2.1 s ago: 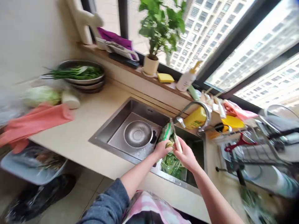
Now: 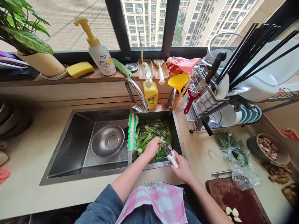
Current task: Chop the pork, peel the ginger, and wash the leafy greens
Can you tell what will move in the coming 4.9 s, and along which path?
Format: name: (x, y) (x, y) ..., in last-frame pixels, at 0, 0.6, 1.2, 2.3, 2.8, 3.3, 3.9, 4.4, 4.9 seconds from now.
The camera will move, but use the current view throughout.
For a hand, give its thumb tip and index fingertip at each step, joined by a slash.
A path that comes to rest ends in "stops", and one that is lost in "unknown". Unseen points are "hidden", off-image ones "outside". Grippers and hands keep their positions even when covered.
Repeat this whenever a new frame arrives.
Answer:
white-handled kitchen scissors: (170, 154) (172, 153) (169, 155) (190, 155) stops
bunch of leafy greens: (156, 148) (157, 149) (156, 149) (148, 144) (116, 147) (109, 144) (112, 143) stops
left hand: (160, 144)/(161, 142) (160, 143)/(160, 142) (155, 144)/(160, 137) (135, 129)/(137, 132) (110, 128)/(110, 130) (110, 134)/(106, 134) (151, 144)/(153, 142) (156, 137)/(156, 136) (155, 144)/(154, 141)
right hand: (172, 164)/(172, 150) (172, 161)/(172, 152) (169, 164)/(169, 152) (186, 159)/(197, 152) (179, 154)/(180, 149) (165, 160)/(165, 158) (155, 138)/(156, 138) (158, 136)/(158, 135) (152, 141)/(154, 141)

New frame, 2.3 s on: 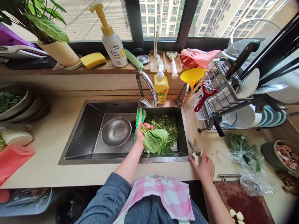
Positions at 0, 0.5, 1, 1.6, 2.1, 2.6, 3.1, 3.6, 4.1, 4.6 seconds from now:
bunch of leafy greens: (155, 139) (124, 138) (117, 135) (119, 135) stops
bunch of leafy greens: hidden hidden hidden hidden (160, 140) (159, 141) (157, 141) (153, 141) (154, 143) (153, 146)
left hand: (143, 122)/(145, 126) (120, 120)/(119, 122) (119, 126)/(115, 126) (157, 139)/(159, 138) (162, 133)/(163, 132) (162, 140)/(160, 136) (160, 139)/(159, 136) (156, 130)/(159, 130) (160, 136)/(163, 136) (162, 142)/(163, 142)
right hand: (192, 158)/(205, 152) (186, 152)/(187, 147) (171, 156)/(171, 154) (162, 133)/(163, 134) (165, 132)/(165, 131) (159, 136)/(161, 136) (162, 136)/(160, 136) (168, 135)/(166, 134) (173, 141)/(176, 135) (191, 166)/(192, 159)

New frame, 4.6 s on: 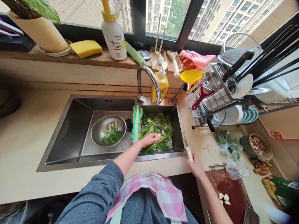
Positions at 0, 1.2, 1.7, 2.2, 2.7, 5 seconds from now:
white-handled kitchen scissors: (189, 151) (190, 151) (194, 147) stops
bunch of leafy greens: (152, 144) (150, 143) (155, 140) (153, 139) (153, 138) (157, 139)
left hand: (161, 139)/(161, 139) (157, 132)/(155, 132) (154, 127)/(157, 130) (159, 126)/(158, 131) (154, 125)/(156, 128) (157, 130)/(156, 132)
right hand: (188, 159)/(188, 153) (188, 159)/(195, 155) (166, 138)/(166, 134) (157, 130)/(155, 127) (154, 127)/(152, 126) (154, 130)/(155, 132)

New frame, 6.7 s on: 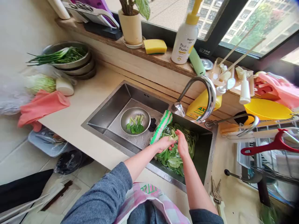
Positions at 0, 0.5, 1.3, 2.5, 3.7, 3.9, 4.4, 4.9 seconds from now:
white-handled kitchen scissors: (217, 199) (217, 199) (217, 199) (217, 199) (176, 180) (173, 183) (197, 194) (215, 202)
bunch of leafy greens: (172, 138) (136, 121) hidden hidden hidden hidden hidden hidden
bunch of leafy greens: hidden hidden (174, 152) (165, 151) (167, 165) (166, 166) (169, 162) (176, 158)
left hand: (176, 141)/(176, 143) (138, 117)/(134, 115) (176, 148)/(178, 146) (170, 142)/(169, 137) (180, 170)/(174, 168) (179, 173)/(172, 170) (182, 160)/(179, 160) (180, 141)/(183, 145)
right hand: (180, 134)/(177, 130) (171, 133)/(174, 131) (180, 147)/(177, 144) (164, 158)/(164, 155) (176, 194)/(175, 183) (174, 197)/(171, 190) (196, 205)/(201, 199) (190, 162)/(188, 159)

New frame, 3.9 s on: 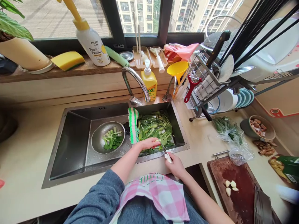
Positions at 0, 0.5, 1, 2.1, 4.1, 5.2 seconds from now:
white-handled kitchen scissors: (166, 154) (185, 147) (195, 140) stops
bunch of leafy greens: (151, 148) (152, 143) (156, 137) (159, 139) (158, 138) (109, 139)
left hand: (161, 144)/(158, 146) (159, 135)/(158, 136) (151, 123)/(155, 125) (154, 128)/(153, 129) (151, 125)/(155, 128) (99, 122)/(110, 124)
right hand: (168, 161)/(165, 159) (184, 153)/(186, 147) (164, 132)/(163, 131) (153, 128)/(154, 130) (153, 126)/(154, 127) (152, 123)/(153, 126)

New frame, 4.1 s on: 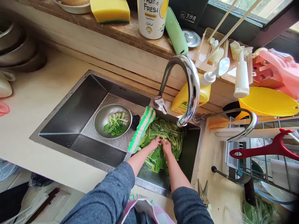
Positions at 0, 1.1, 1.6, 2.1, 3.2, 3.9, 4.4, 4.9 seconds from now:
white-handled kitchen scissors: (204, 197) (204, 197) (204, 197) (204, 197) (167, 179) (167, 188) (201, 202) (204, 193)
bunch of leafy greens: (159, 154) (108, 132) (110, 127) hidden hidden hidden hidden hidden
bunch of leafy greens: hidden hidden hidden hidden (152, 173) (153, 174) (156, 159) (157, 153)
left hand: (161, 136)/(163, 141) (108, 108)/(118, 115) (151, 140)/(155, 136) (163, 141)/(166, 138) (162, 170)/(161, 168) (163, 173)/(159, 172) (162, 148)/(162, 145) (161, 136)/(161, 138)
right hand: (162, 138)/(162, 139) (162, 134)/(162, 137) (167, 140)/(167, 138) (159, 165)/(160, 159) (165, 194)/(167, 183) (167, 204)/(166, 203) (190, 198)/(205, 195) (159, 140)/(160, 137)

